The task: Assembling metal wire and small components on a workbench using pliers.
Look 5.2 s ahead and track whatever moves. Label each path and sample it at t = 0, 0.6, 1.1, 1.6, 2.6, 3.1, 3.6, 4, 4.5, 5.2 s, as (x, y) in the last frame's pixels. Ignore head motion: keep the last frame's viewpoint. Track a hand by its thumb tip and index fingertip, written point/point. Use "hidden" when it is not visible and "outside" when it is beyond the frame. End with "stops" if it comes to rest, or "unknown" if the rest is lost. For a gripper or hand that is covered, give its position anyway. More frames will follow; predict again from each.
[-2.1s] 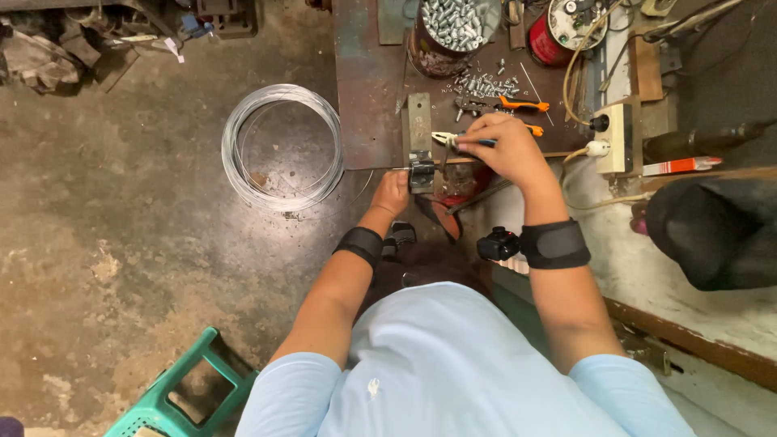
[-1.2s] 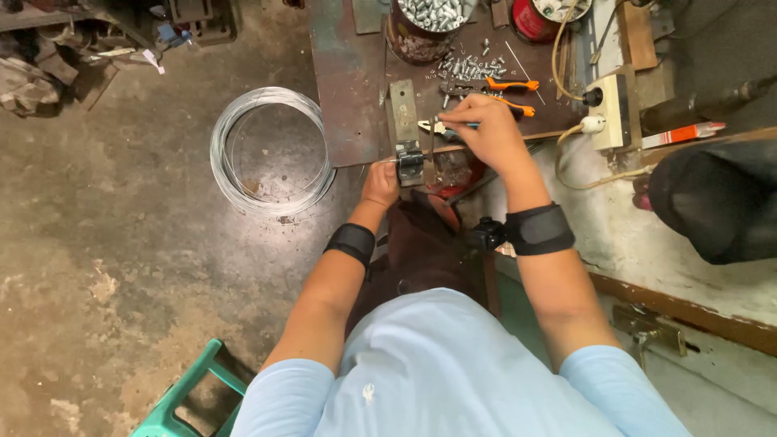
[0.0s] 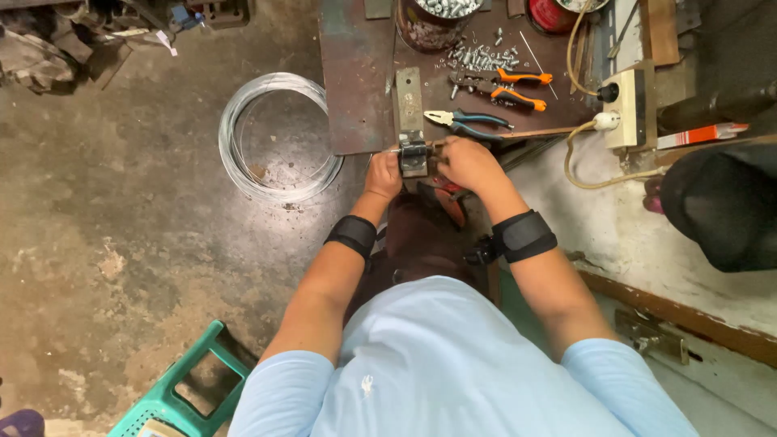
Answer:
metal winding crank: (436, 151) (433, 158) (433, 174) (431, 132) (427, 143) (431, 171) (428, 137) (430, 178) (428, 130) (431, 136)
left hand: (393, 153)/(406, 147) (393, 153)/(397, 163) (390, 154)/(396, 154) stops
right hand: (439, 167)/(443, 161) (438, 169)/(437, 163) (443, 200)/(439, 191) (440, 114)/(442, 104) (435, 142)/(428, 134) (448, 194)/(441, 185) (434, 118)/(431, 110) (446, 204)/(439, 192) (442, 115)/(434, 104) (449, 123)/(443, 109)

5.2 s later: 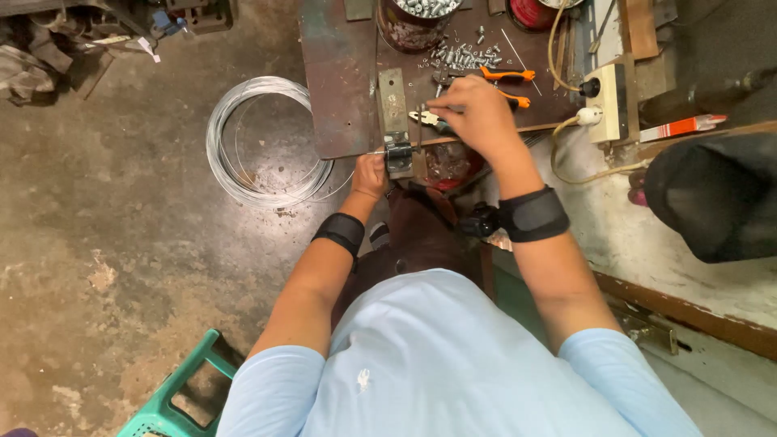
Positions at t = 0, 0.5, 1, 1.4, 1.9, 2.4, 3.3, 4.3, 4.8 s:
metal winding crank: (420, 129) (425, 166) (423, 145) (425, 143) (421, 171) (418, 137) (421, 160) (428, 144) (418, 162)
left hand: (380, 152)/(392, 146) (382, 154)/(392, 151) (383, 154)/(390, 159) (383, 152)/(392, 155) (384, 154)/(392, 155) (388, 153)/(390, 159) (390, 151)/(385, 163) (386, 152)/(390, 155) (383, 150)/(393, 137)
right hand: (437, 115)/(431, 101) (443, 192)/(437, 180) (432, 153)/(426, 139) (441, 155)/(437, 141) (436, 199)/(437, 188) (429, 145)/(420, 126) (435, 187)/(428, 170) (446, 151)/(441, 141) (433, 182)/(426, 171)

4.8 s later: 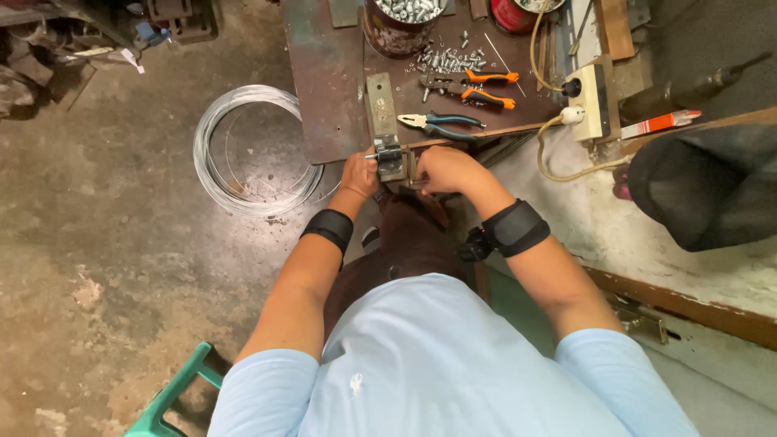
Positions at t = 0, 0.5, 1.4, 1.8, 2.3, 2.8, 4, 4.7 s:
metal winding crank: (410, 170) (405, 129) (410, 163) (413, 159) (417, 166) (424, 161) stops
thin silver wire strand: (341, 177) (338, 182) (336, 190) (343, 206) (348, 182) stops
left hand: (376, 159)/(385, 146) (374, 160)/(375, 134) (377, 157)/(377, 163) (379, 159)/(383, 164) (379, 160)/(381, 171) (382, 168)/(382, 177) (382, 164)/(385, 164) (380, 166)/(383, 163)
right hand: (426, 189)/(418, 178) (415, 114)/(411, 106) (420, 176)/(421, 171) (419, 168)/(423, 166) (429, 191)/(429, 191) (440, 174)/(436, 177) (426, 169)/(422, 158) (444, 167)/(433, 156)

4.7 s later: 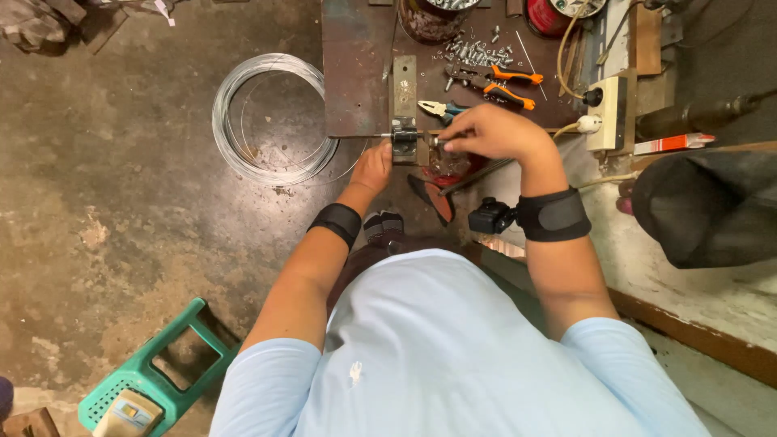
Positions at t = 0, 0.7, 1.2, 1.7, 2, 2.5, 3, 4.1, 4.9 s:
metal winding crank: (430, 138) (429, 135) (425, 157) (422, 109) (424, 157) (418, 117) (425, 116) (428, 151) (429, 147)
right hand: (449, 153)/(440, 140) (448, 155)/(441, 144) (437, 189)/(432, 179) (439, 101)/(432, 90) (439, 186)/(434, 176) (436, 123)/(424, 110) (435, 114)/(432, 100) (449, 172)/(440, 163) (446, 166)/(441, 157)

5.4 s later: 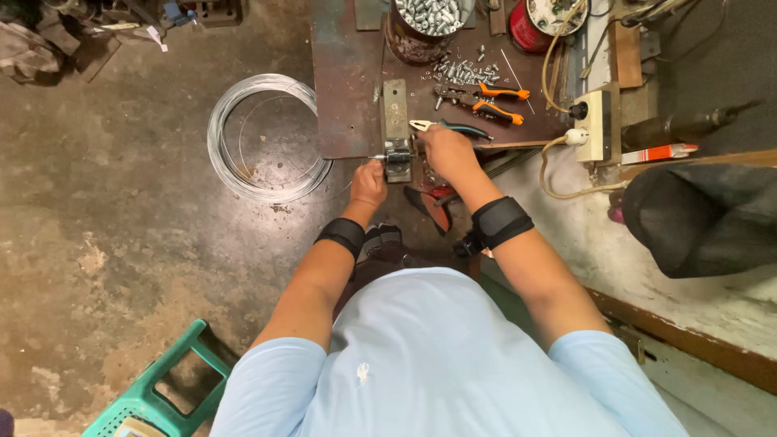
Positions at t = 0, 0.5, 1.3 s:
metal winding crank: (416, 146) (423, 160) (416, 170)
right hand: (428, 144)/(418, 133) (439, 173)/(434, 162) (425, 190)/(424, 178)

